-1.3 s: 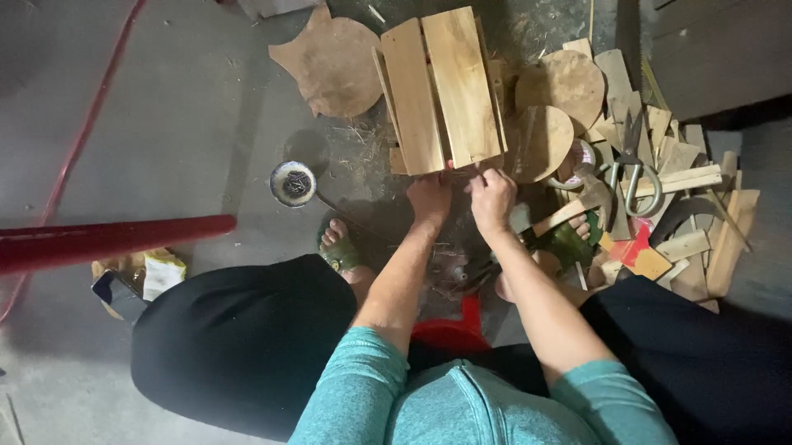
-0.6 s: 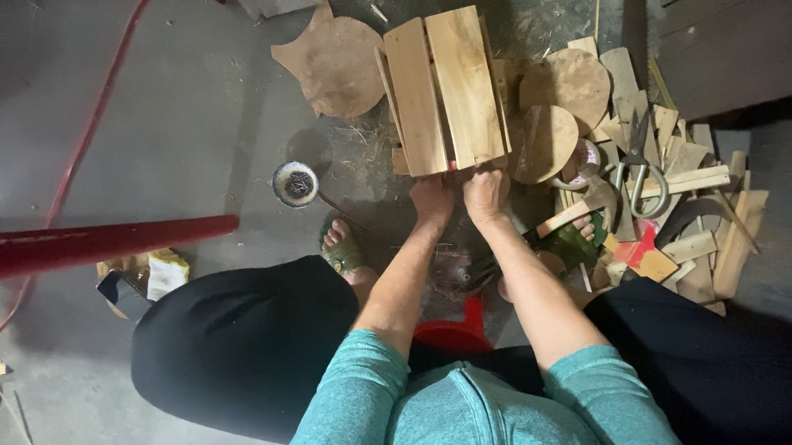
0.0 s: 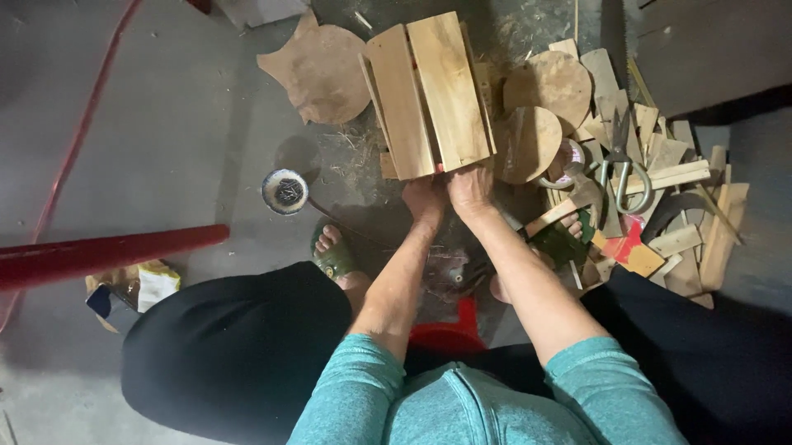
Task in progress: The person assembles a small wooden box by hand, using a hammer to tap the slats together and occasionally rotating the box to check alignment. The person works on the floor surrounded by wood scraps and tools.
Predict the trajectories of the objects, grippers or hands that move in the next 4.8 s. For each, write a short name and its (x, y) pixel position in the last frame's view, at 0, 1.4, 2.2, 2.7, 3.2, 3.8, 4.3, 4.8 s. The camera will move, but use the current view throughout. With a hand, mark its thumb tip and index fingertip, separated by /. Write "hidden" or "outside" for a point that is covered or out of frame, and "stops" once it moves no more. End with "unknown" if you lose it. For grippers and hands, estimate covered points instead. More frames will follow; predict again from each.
right hand: (459, 171)/(461, 176) (561, 194)/(580, 209) (460, 166)/(460, 167) (457, 168)/(469, 158) (456, 170)/(463, 176) (461, 186)/(463, 183) (445, 286)/(454, 280) (514, 292)/(519, 292)

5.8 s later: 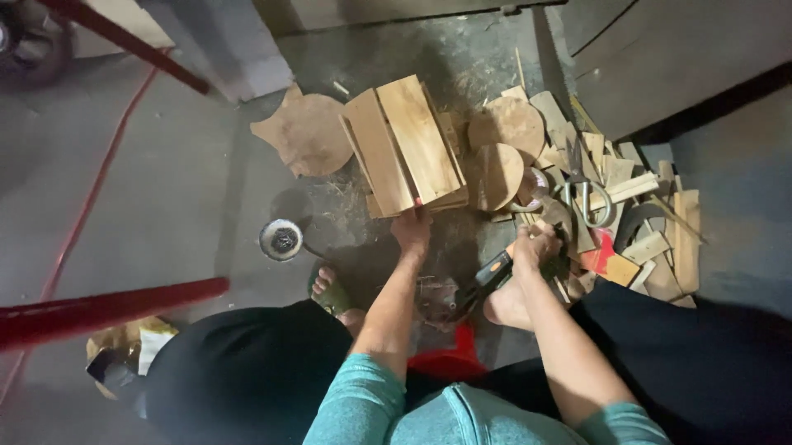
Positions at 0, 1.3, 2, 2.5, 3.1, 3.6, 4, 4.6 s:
claw hammer: (526, 241) (486, 245) (465, 245) stops
right hand: (527, 222)/(537, 226) (476, 229)/(474, 248) (450, 231)/(445, 249) (452, 227)/(448, 244) (454, 230)/(447, 245) (455, 230)/(449, 246) (457, 229)/(452, 246) (455, 223)/(451, 242)

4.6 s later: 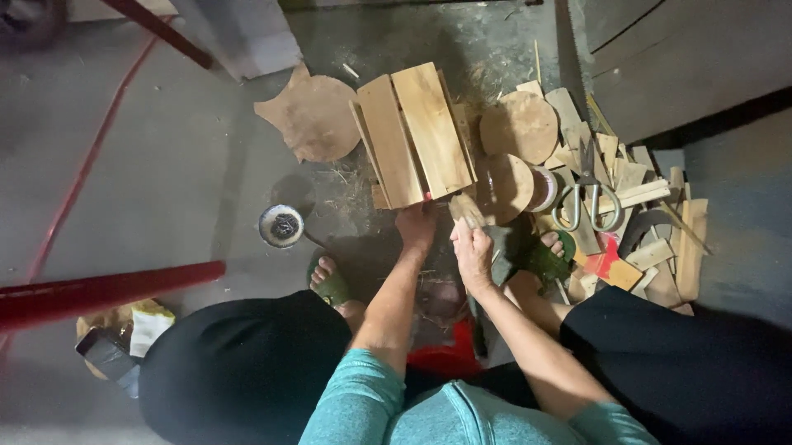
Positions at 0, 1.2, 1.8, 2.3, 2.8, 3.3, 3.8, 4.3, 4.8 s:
wooden slat box: (413, 136) (416, 141) (389, 141) (406, 141) (392, 143) (406, 143) (406, 142) (411, 141) (413, 138)
claw hammer: (470, 240) (571, 152) (557, 182) (557, 182) (557, 182) (563, 185) (592, 171) (628, 236) (493, 249)
dark curved knife: (640, 225) (640, 225) (640, 225) (635, 232) (677, 210) (685, 204) (685, 204) hidden hidden
left hand: (425, 197)/(426, 201) (418, 188)/(429, 198) (417, 215)/(401, 196) (436, 202)/(429, 209) (415, 219)/(410, 210) (426, 200)/(417, 203) (420, 199)/(422, 219) (429, 197)/(423, 191) (429, 198)/(427, 206)
right hand: (459, 221)/(454, 240) (569, 153)/(583, 131) (643, 279)/(636, 279) (581, 324)/(606, 331) (602, 298)/(610, 301) (582, 208)/(601, 197) (601, 197)/(612, 195) (598, 281)/(599, 286) (481, 274)/(488, 288)

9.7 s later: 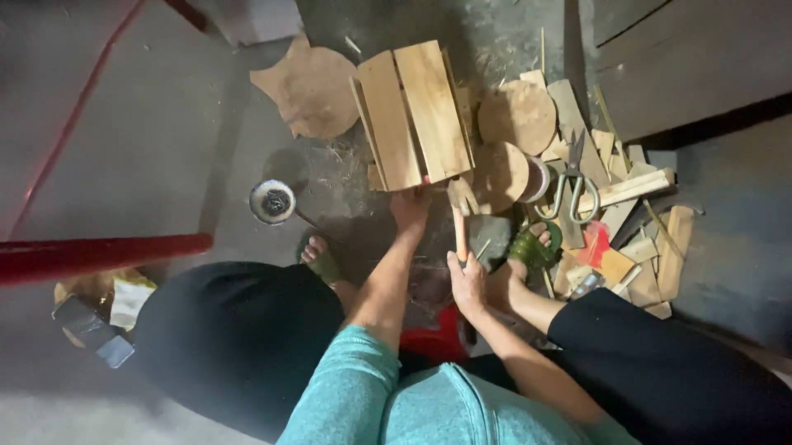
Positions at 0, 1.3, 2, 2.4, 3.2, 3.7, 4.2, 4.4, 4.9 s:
left hand: (423, 180)/(422, 189) (424, 177)/(416, 178) (427, 182)/(423, 186) (424, 184)/(424, 192) (414, 179)/(394, 187) (402, 176)/(388, 175) (414, 178)/(409, 177) (411, 179)/(404, 177) (420, 179)/(407, 176)

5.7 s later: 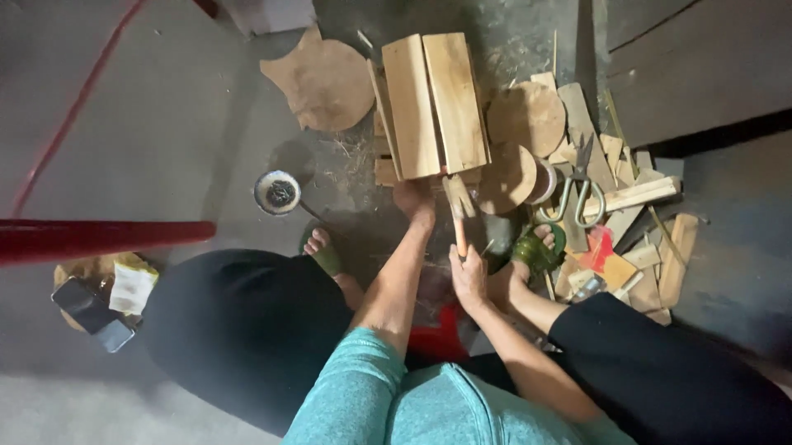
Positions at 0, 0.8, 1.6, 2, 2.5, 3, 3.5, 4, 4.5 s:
wooden slat box: (429, 108) (431, 106) (428, 98) (428, 90) (434, 82) (416, 93) (418, 91) (414, 86) (403, 95)
claw hammer: (460, 227) (549, 196) (555, 188) stops
left hand: (416, 170)/(406, 166) (416, 168)/(416, 174) (421, 158)/(410, 157) (415, 160)/(399, 153) (444, 133)/(420, 127) (431, 163)/(427, 161) (425, 161)/(407, 147) (390, 143)/(417, 145) (422, 157)/(414, 155)
right hand: (455, 246)/(461, 259) (524, 214)/(523, 223) (494, 177)/(491, 176) (445, 154)/(464, 173) (443, 145)/(447, 148) (439, 159)/(442, 160) (436, 162)/(446, 159) (430, 154)/(435, 154) (436, 168)/(440, 170)

